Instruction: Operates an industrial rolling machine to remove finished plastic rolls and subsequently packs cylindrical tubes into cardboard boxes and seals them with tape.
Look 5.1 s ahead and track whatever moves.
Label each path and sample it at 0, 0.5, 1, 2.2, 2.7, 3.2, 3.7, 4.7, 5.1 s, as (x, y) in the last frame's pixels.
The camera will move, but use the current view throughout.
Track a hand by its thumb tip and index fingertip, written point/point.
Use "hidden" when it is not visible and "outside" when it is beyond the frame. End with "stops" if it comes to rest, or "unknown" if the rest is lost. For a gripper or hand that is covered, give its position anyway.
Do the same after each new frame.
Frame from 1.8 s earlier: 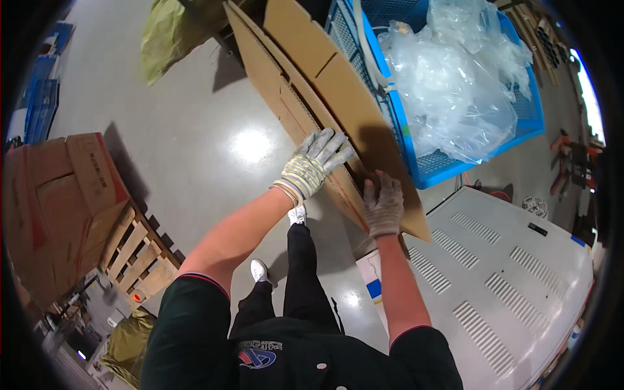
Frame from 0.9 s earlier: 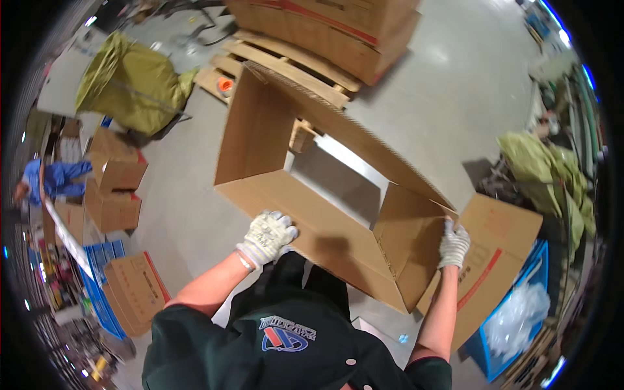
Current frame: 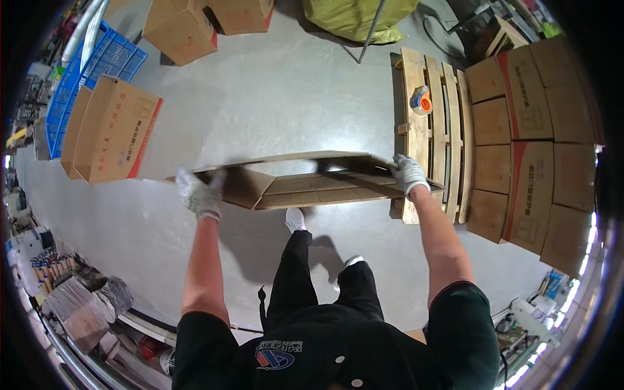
large cardboard box with red print: (307, 182) (302, 161) (329, 157) (314, 137) (324, 126) (315, 147) (324, 136) (288, 146) (288, 146)
blue and orange tape dispenser: (421, 101) (421, 101) (421, 101) (421, 101) (421, 101) (410, 107) (400, 97) (339, 114) (325, 126)
left hand: (217, 172)/(185, 164) (227, 191)/(212, 184) (304, 198)/(269, 184) (342, 202)/(335, 173) (304, 135)/(284, 124) (291, 137)/(265, 133) (297, 131)/(282, 121) (322, 127)/(323, 121) (306, 129)/(312, 129)
right hand: (392, 168)/(395, 157) (401, 140)/(412, 142) (364, 131)/(370, 112) (340, 54)/(350, 58) (365, 119)/(360, 104) (405, 105)/(417, 103) (411, 86)/(400, 86) (342, 95)/(341, 100) (352, 131)/(319, 112)

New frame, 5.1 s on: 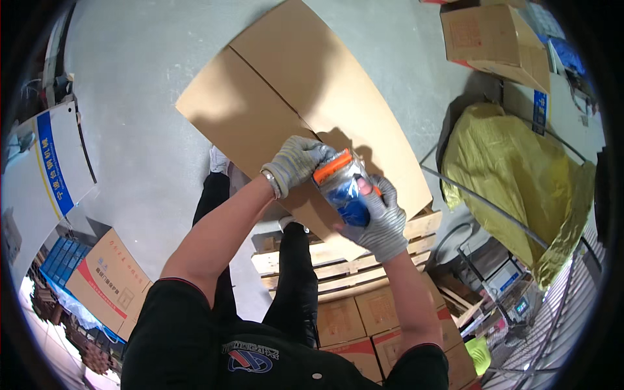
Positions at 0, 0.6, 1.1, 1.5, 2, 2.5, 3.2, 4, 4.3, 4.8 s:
large cardboard box with red print: (297, 117) (304, 123) (305, 136) (279, 153) (309, 134) (337, 39) (341, 4) outside stops
blue and orange tape dispenser: (344, 187) (270, 87) (360, 183) (399, 243) (389, 211) (392, 201) (397, 251) (363, 136) (216, 142) (64, 224)
left hand: (334, 150)/(334, 155) (240, 60)/(235, 67) (257, 37)/(224, 47) (217, 25)/(201, 29) (274, 28)/(263, 33) (99, 77)/(128, 77) (306, 9)/(306, 15) (116, 208)/(117, 209) (98, 255)/(99, 251) (96, 306)/(97, 307)
right hand: (342, 221)/(366, 177) (278, 141)/(289, 86) (350, 221)/(359, 176) (392, 260)/(398, 239) (392, 210)/(393, 204) (370, 201)/(385, 185) (375, 254)/(398, 234) (355, 139)/(363, 108) (224, 149)/(227, 122) (74, 212)/(66, 191)

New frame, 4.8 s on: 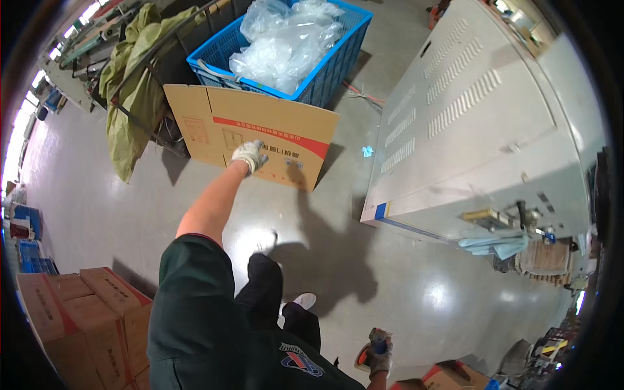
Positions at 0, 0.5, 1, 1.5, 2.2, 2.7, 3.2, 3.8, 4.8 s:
large cardboard box with red print: (253, 135) (252, 135) (257, 160) (309, 237) (337, 343) (339, 327) (335, 338) (313, 325) (323, 327)
blue and orange tape dispenser: (374, 349) (351, 315) (339, 273) (335, 363) outside outside outside (321, 361) outside
left hand: (265, 157)/(259, 142) (249, 123)/(252, 98) (231, 138)/(236, 131) (296, 255)/(314, 255) (314, 380)/(318, 377) (330, 320)/(346, 317) (376, 293)/(394, 294) (355, 303)/(367, 309) (320, 329)/(334, 330)
right hand: (368, 349)/(383, 339) (345, 309)/(363, 304) (325, 276)/(347, 274) (326, 364)/(345, 365) outside outside outside (316, 361)/(328, 364) outside

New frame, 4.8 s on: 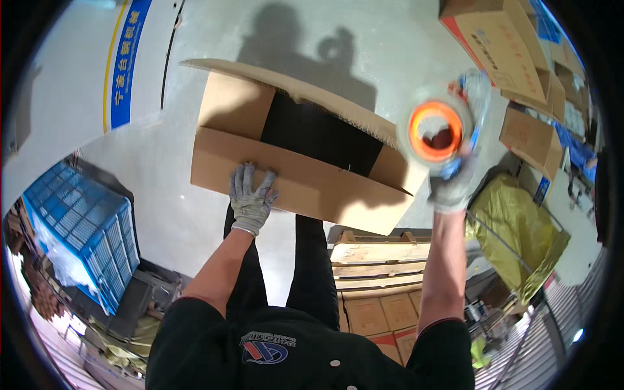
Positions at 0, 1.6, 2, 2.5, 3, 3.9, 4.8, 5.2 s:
large cardboard box with red print: (302, 151) (313, 143) (320, 145) (293, 152) (296, 158) (361, 84) (483, 88) (483, 88)
blue and orange tape dispenser: (444, 127) (269, 162) (244, 138) (370, 198) (404, 199) (437, 203) (343, 265) (343, 251)
left hand: (272, 193)/(271, 174) (201, 119)/(209, 122) (210, 101)/(197, 97) (193, 85)/(182, 97) (186, 82)/(181, 88) (190, 121)/(214, 112) (438, 112)/(429, 99) (323, 165)/(313, 155)
right hand: (468, 150)/(459, 130) (303, 199)/(275, 156) (259, 168)/(251, 125) (379, 226)/(377, 195) (403, 212)/(400, 192) (429, 211)/(446, 198) (345, 261)/(347, 265) (338, 240)/(336, 240)

